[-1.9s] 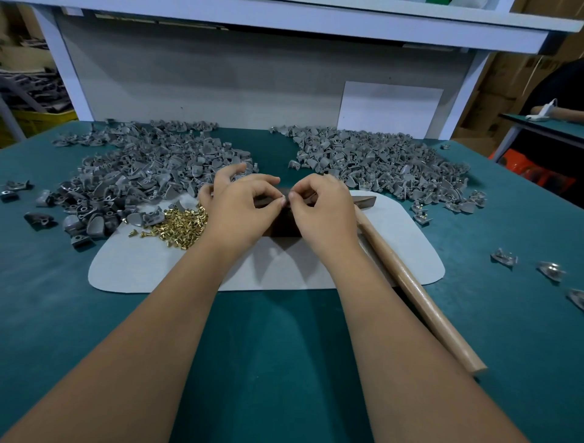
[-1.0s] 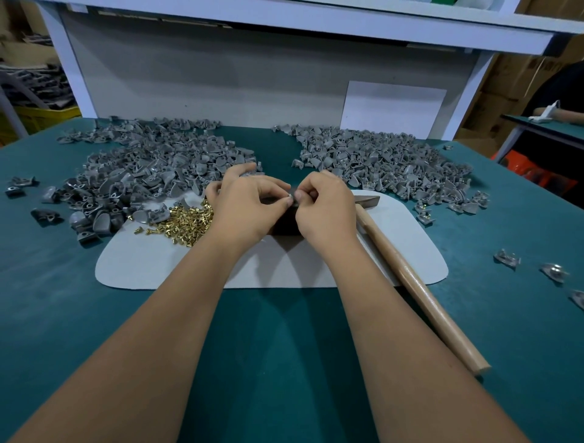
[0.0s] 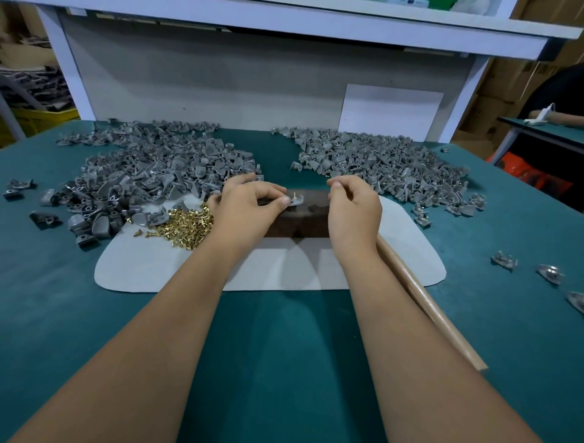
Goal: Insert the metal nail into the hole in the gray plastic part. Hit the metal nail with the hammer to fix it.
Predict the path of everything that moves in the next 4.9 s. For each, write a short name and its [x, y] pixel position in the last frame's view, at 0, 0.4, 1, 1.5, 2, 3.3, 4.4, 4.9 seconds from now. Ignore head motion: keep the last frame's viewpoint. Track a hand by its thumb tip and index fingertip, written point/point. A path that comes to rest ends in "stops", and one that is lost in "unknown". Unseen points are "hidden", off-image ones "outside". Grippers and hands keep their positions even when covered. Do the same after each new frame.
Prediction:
hammer with wooden handle: [406, 276] [406, 276] [405, 266] [421, 237] [409, 218] [396, 238] [386, 261] [390, 259]
small gray plastic part: [296, 200] [297, 201] [301, 203] [300, 200] [300, 200] [298, 202] [306, 188] [308, 191]
small brass nail: [295, 196] [297, 198] [301, 200] [300, 197] [300, 197] hidden [306, 184] [307, 187]
left hand: [288, 196]/[289, 202] [289, 196]/[289, 203] [293, 199]/[295, 198] [294, 199]/[294, 196] [293, 200]/[295, 200] [294, 196]/[295, 200] [295, 187]/[300, 188] [297, 189]/[302, 189]
right hand: [339, 184]/[325, 182] [343, 194]/[327, 182] [384, 246]/[385, 241] [382, 205]/[378, 178] [373, 189]/[362, 152] [361, 210]/[349, 169] [352, 212]/[357, 216] [335, 187]/[329, 176]

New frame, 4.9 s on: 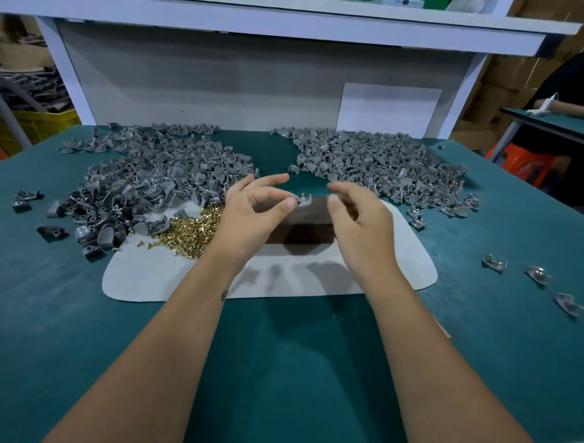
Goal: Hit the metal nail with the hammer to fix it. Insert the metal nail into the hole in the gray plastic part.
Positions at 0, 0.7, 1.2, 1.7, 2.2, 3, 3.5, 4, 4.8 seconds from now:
small gray plastic part: hidden hidden hidden hidden hidden [246, 158] [283, 184] [287, 205] [284, 206]
left hand: [293, 198]/[298, 198] [275, 194]/[288, 190] [207, 220]/[206, 208] [208, 209]/[218, 199] [194, 188]/[218, 169] [251, 164]/[245, 156] [283, 174]/[282, 169] [280, 208]/[292, 198] [278, 207]/[279, 199]
right hand: [330, 196]/[324, 184] [433, 188]/[420, 207] [267, 219]/[261, 205] [230, 237]/[231, 235] [225, 236]/[221, 232] [268, 188]/[267, 191] [313, 180]/[308, 179] [314, 194]/[309, 193] [299, 199]/[292, 194]

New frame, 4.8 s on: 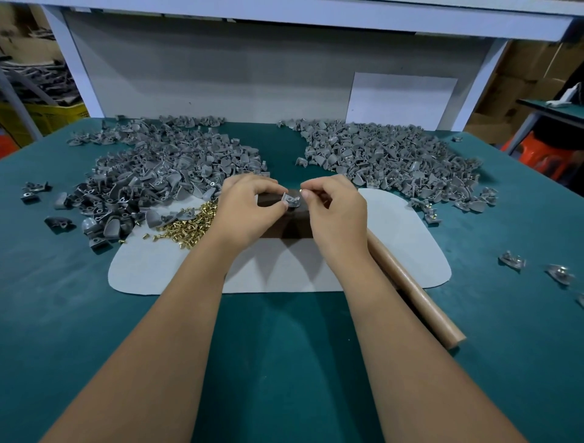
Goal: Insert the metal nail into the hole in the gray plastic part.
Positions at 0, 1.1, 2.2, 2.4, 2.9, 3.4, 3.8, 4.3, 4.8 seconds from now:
small gray plastic part: [291, 199] [303, 179] [288, 189] [285, 188] [285, 183] [293, 184] [295, 185] [294, 187] [296, 193]
left hand: [285, 201]/[285, 193] [299, 186]/[296, 180] [295, 190]/[298, 188] [290, 190]/[295, 188] [291, 185]/[294, 172] [293, 198]/[292, 178] [295, 200]/[295, 175] [296, 202]/[294, 184] [296, 207]/[294, 189]

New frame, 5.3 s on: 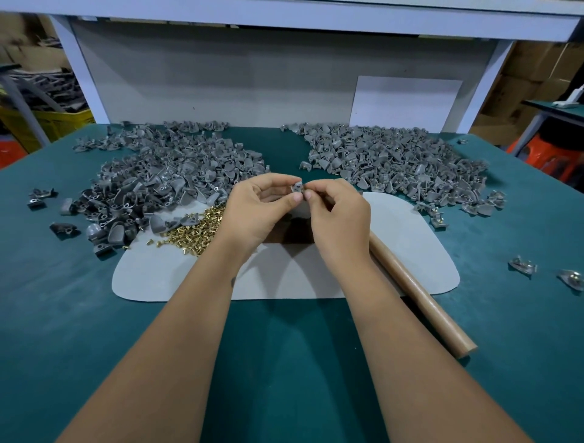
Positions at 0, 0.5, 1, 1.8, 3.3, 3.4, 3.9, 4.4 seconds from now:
small gray plastic part: [297, 187] [300, 188] [300, 204] [301, 207] [300, 207] [302, 207] stops
small brass nail: [302, 189] [302, 185] [301, 202] [304, 203] hidden hidden [307, 206] [310, 203]
left hand: [299, 197]/[299, 181] [289, 184]/[296, 184] [293, 207]/[295, 202] [293, 207]/[297, 199] [298, 206]/[301, 200] stops
right hand: [310, 192]/[303, 187] [304, 195]/[300, 181] [317, 199]/[309, 194] [308, 198]/[307, 203] [304, 203]/[303, 201] [305, 204]/[303, 202] [319, 201]/[315, 192] [315, 200]/[309, 201]

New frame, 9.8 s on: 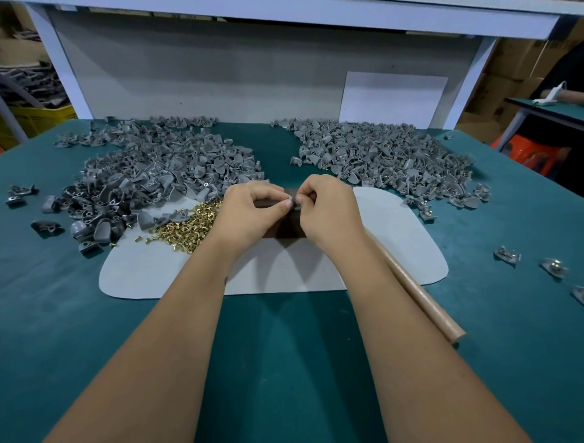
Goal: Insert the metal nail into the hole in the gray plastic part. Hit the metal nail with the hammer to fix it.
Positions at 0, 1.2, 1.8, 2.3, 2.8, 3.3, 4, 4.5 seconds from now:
hammer with wooden handle: [395, 265] [395, 265] [395, 265] [395, 265] [395, 265] [390, 261] [414, 226] [409, 223]
right hand: [300, 194]/[298, 202] [310, 180]/[301, 186] [300, 193]/[298, 198] [300, 190]/[296, 193] [346, 170]/[334, 171] [359, 237]/[364, 237] [386, 202]/[396, 207] [372, 196]/[362, 157]

